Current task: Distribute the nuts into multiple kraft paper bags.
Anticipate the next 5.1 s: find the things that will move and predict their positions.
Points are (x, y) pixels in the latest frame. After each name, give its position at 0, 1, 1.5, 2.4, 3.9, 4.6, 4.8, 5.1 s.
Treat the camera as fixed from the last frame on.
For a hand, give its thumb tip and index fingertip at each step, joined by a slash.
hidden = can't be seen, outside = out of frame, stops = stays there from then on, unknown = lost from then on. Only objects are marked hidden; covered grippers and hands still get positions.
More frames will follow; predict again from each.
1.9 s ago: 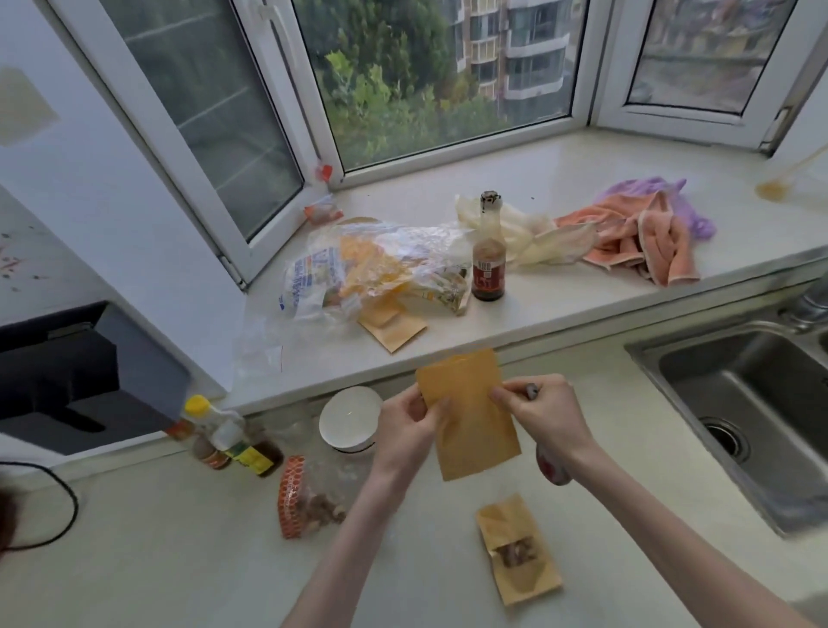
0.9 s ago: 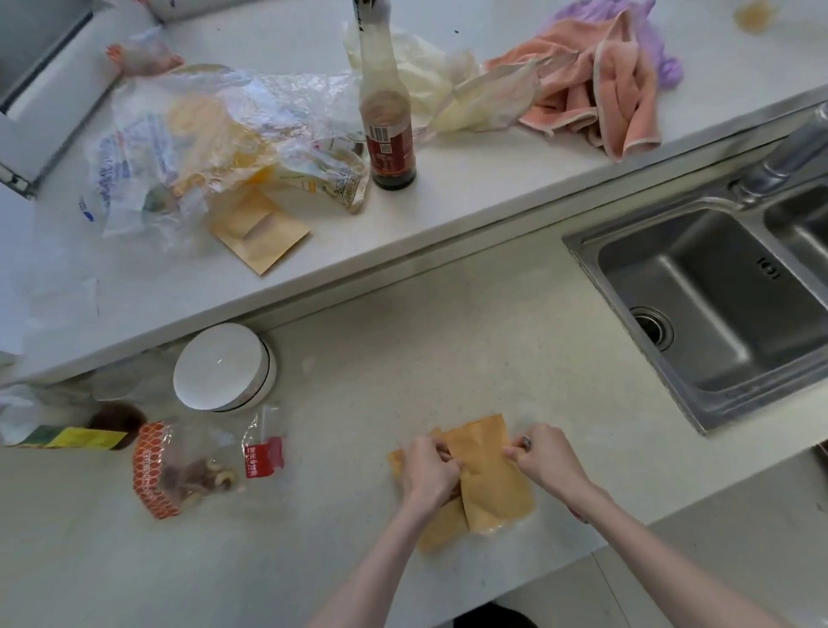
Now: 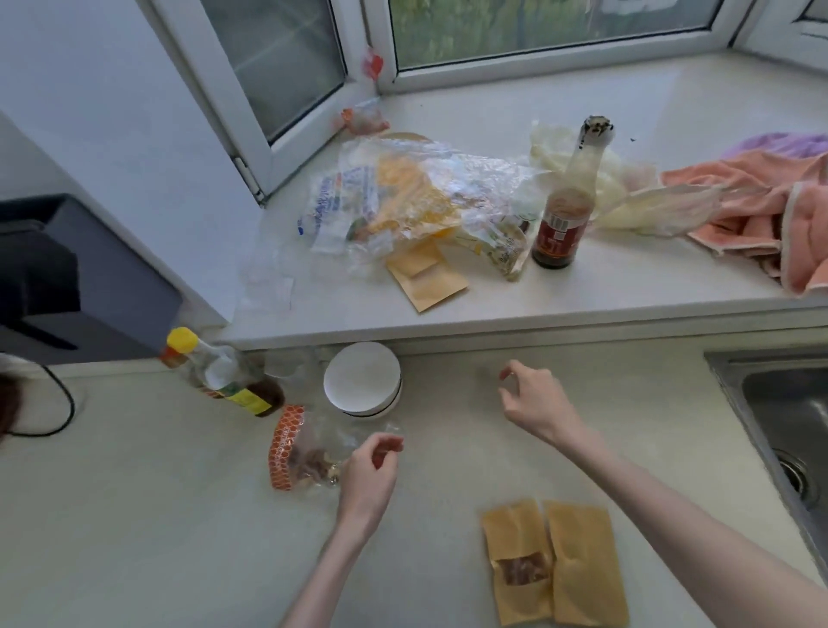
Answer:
kraft paper bag: (426, 276) (417, 276) (422, 286) (441, 336) (326, 496) (334, 444) (368, 468) (319, 481)
white spoon with red pattern: hidden hidden (485, 343) (552, 450) outside (329, 485) (320, 503) (315, 530)
left hand: (392, 456)/(406, 443) (337, 434)/(357, 423) (332, 422)/(348, 407) (409, 325)/(426, 302) (269, 492)/(293, 549) (276, 498)/(256, 518) (293, 521)/(297, 463) (292, 502)/(282, 398)
right hand: (503, 391)/(501, 377) (410, 291)/(435, 283) (440, 295)/(451, 307) (429, 317)/(448, 353) (253, 478)/(253, 497) (302, 468)/(331, 506) (284, 484)/(304, 534) (272, 514)/(295, 559)

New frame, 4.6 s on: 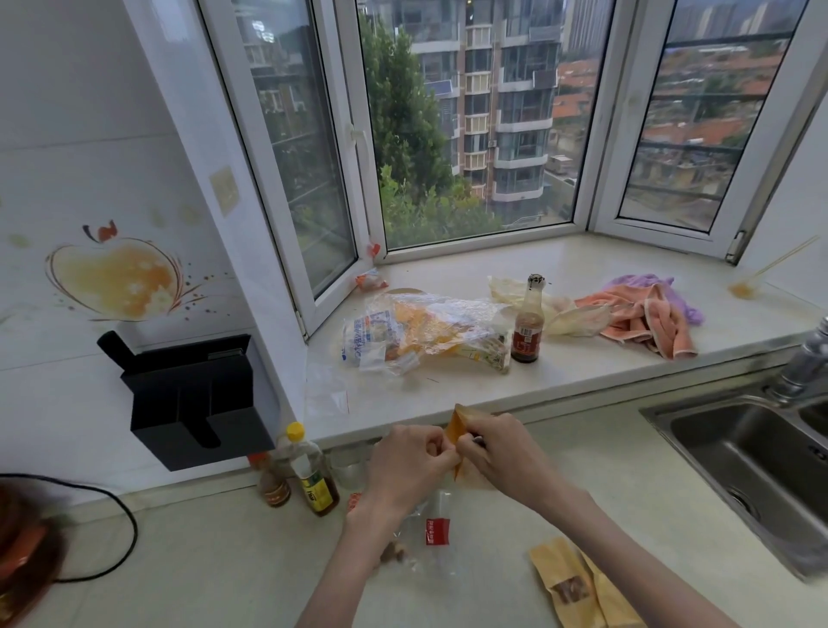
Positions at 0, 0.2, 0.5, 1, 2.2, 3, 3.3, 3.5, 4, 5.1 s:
kraft paper bag: (462, 440) (486, 446) (455, 467) (458, 473) (436, 497) (348, 561) (355, 560) (367, 566) (367, 580) (369, 572)
white spoon with red pattern: (479, 443) (480, 447) (479, 464) hidden (499, 539) (480, 531) (459, 524) (447, 534) (459, 551) (418, 536)
clear plastic nut bag with red label: (404, 533) (404, 533) (404, 533) (404, 533) (404, 533) (404, 533) (404, 533) (410, 543) (419, 552) (404, 532)
left hand: (461, 445)/(446, 466) (478, 445)/(464, 430) (458, 461)/(450, 402) (452, 463)/(470, 448) (454, 525)/(437, 471) (365, 537)/(358, 537) (368, 538)/(364, 536) (381, 544)/(376, 549) (383, 571)/(379, 569) (380, 564)/(380, 558)
right hand: (464, 436)/(480, 455) (460, 442)/(474, 467) (456, 460)/(469, 486) (471, 455)/(490, 482) (452, 480)/(465, 499) (489, 499)/(488, 519) (468, 501)/(471, 524) (461, 516)/(459, 540) (473, 534)/(475, 556) (441, 514)/(439, 533)

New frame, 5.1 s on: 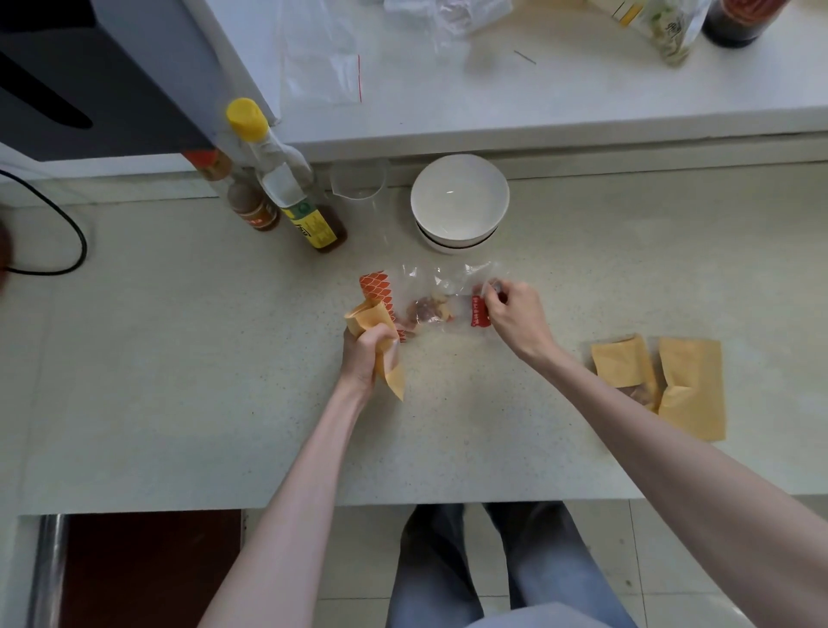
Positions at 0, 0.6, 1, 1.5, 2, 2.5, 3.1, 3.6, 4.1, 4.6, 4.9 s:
kraft paper bag: (380, 342) (386, 331) (389, 327) (376, 328) (366, 337) (350, 323) (449, 326) (467, 327) (353, 328) (371, 327) (369, 325)
white spoon with red pattern: (450, 307) (441, 294) (436, 291) (449, 286) (509, 290) (544, 291) (525, 316) (522, 324) (550, 318) (477, 319) (482, 316)
clear plastic nut bag with red label: (432, 304) (431, 291) (433, 285) (433, 285) (428, 301) (421, 330) (421, 330) (421, 330) (421, 330) (448, 331) (451, 326)
left hand: (395, 334)/(397, 328) (399, 321)/(400, 318) (402, 317)/(402, 317) (388, 316)/(384, 310) (376, 324)/(371, 318) (376, 313)/(365, 311) (480, 332)/(450, 293) (506, 339)/(465, 286) (377, 319)/(353, 295) (394, 311)/(381, 296) (395, 325)/(390, 316)
right hand: (488, 288)/(479, 309) (487, 281)/(468, 286) (471, 294)/(449, 284) (486, 294)/(466, 281) (535, 290)/(517, 289) (585, 291)/(563, 292) (573, 283)/(547, 303) (563, 279)/(566, 318) (587, 307)/(568, 314) (515, 303)/(504, 324) (510, 295)/(505, 313)

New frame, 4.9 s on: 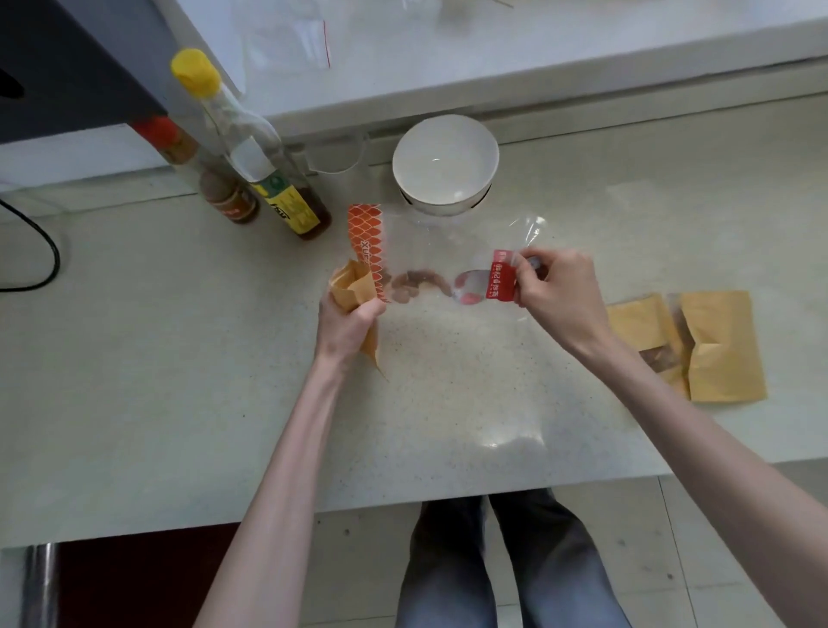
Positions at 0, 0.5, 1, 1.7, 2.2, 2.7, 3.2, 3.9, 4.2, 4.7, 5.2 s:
kraft paper bag: (358, 304) (372, 313) (367, 308) (361, 307) (367, 308) (362, 308) (362, 308) (379, 301) (430, 306) (454, 308) (423, 298)
white spoon with red pattern: (481, 281) (455, 273) (446, 275) (432, 271) (419, 283) (438, 276) (484, 269) (568, 278) (536, 281) (508, 290) (512, 265)
clear plastic nut bag with red label: (440, 265) (430, 265) (426, 257) (413, 249) (410, 259) (427, 264) (440, 262) (445, 279) stops
left hand: (387, 301)/(381, 292) (403, 302)/(387, 283) (389, 299)/(383, 299) (381, 302)/(375, 302) (387, 307)/(385, 304) (383, 306)/(376, 302) (384, 303)/(380, 300) (412, 300)/(376, 277) (445, 316)/(424, 279) (477, 307)/(450, 276) (455, 303)/(419, 270)
right hand: (510, 253)/(506, 276) (487, 258)/(487, 279) (485, 264)/(491, 282) (475, 260)/(477, 280) (457, 289)/(445, 299) (476, 285)/(462, 282) (521, 263)/(508, 266) (609, 276)/(590, 277) (585, 262)/(567, 270) (548, 268)/(532, 296) (551, 239)/(532, 256)

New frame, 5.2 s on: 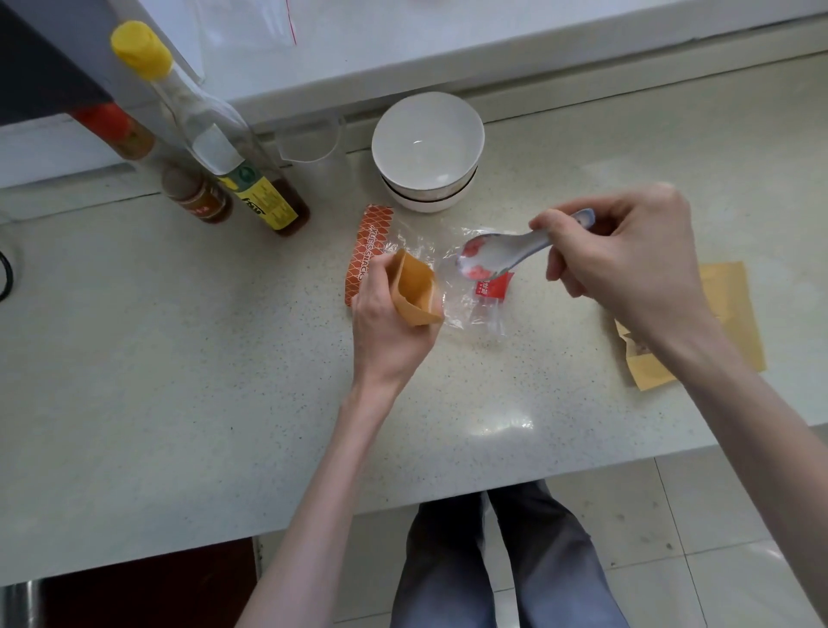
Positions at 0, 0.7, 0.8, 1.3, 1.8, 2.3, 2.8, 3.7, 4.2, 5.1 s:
kraft paper bag: (414, 290) (365, 294) (364, 294) (388, 296) (385, 294) (390, 291) (386, 296) (381, 299) (382, 301) (358, 310)
white spoon with red pattern: (510, 249) (491, 268) (492, 252) (476, 269) (466, 257) (449, 263) (443, 262) (471, 275) (450, 293) (574, 275)
clear plastic nut bag with red label: (436, 274) (450, 264) (451, 257) (460, 254) (450, 247) (443, 254) (447, 260) (461, 263) (459, 273) (462, 275)
left hand: (449, 293)/(408, 261) (389, 275)/(369, 259) (389, 277)/(374, 267) (413, 295)/(406, 292) (410, 293)/(399, 275) (412, 294)/(406, 276) (405, 296)/(400, 284) (399, 300)/(401, 297) (402, 303)/(403, 296) (382, 308)/(379, 296)
right hand: (551, 217)/(531, 237) (530, 246)/(517, 263) (534, 227)/(522, 245) (520, 256)/(501, 273) (491, 256)/(497, 283) (479, 264)/(484, 291) (465, 253)/(461, 257) (497, 259)/(488, 266) (471, 274)/(472, 275) (612, 273)/(598, 275)

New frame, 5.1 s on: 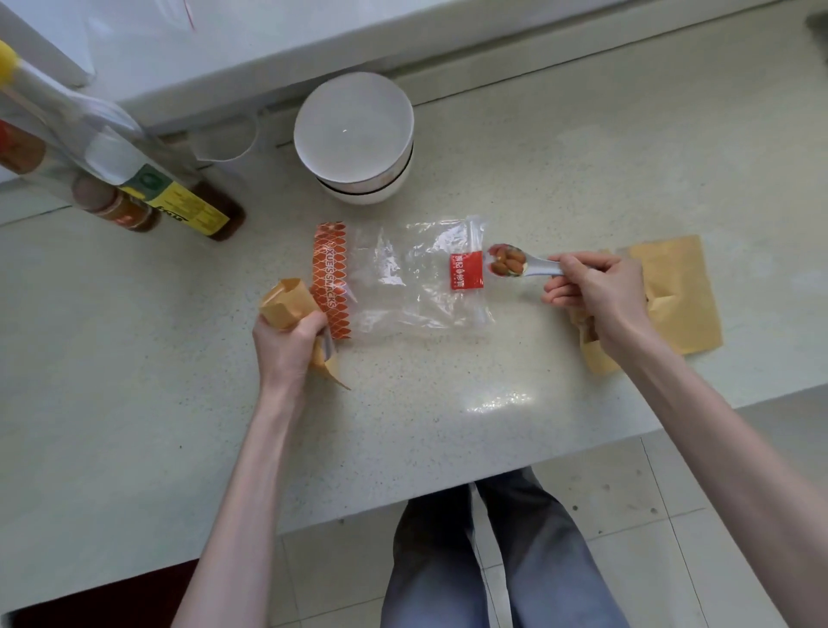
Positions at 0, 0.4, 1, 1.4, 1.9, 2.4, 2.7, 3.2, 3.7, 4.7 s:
kraft paper bag: (298, 317) (378, 314) (411, 313) (400, 320) (337, 286) (342, 286) (337, 303) (374, 320) (271, 366) outside
white spoon with red pattern: (524, 263) (516, 272) (463, 293) (443, 305) (437, 265) (423, 265) (430, 258) (489, 271) (503, 289) hidden
left hand: (324, 313)/(318, 300) (395, 324)/(377, 288) (437, 307)/(404, 277) (420, 324)/(396, 286) (366, 290)/(363, 276) (365, 287)/(365, 276) (362, 304)/(365, 292) (398, 338)/(374, 286) (335, 369)/(286, 324) outside
right hand: (562, 259)/(548, 261) (571, 253)/(552, 261) (497, 268)/(500, 299) (482, 283)/(475, 305) (482, 273)/(465, 270) (462, 274)/(447, 270) (468, 266)/(455, 266) (539, 262)/(523, 269) (577, 274)/(545, 278) unknown

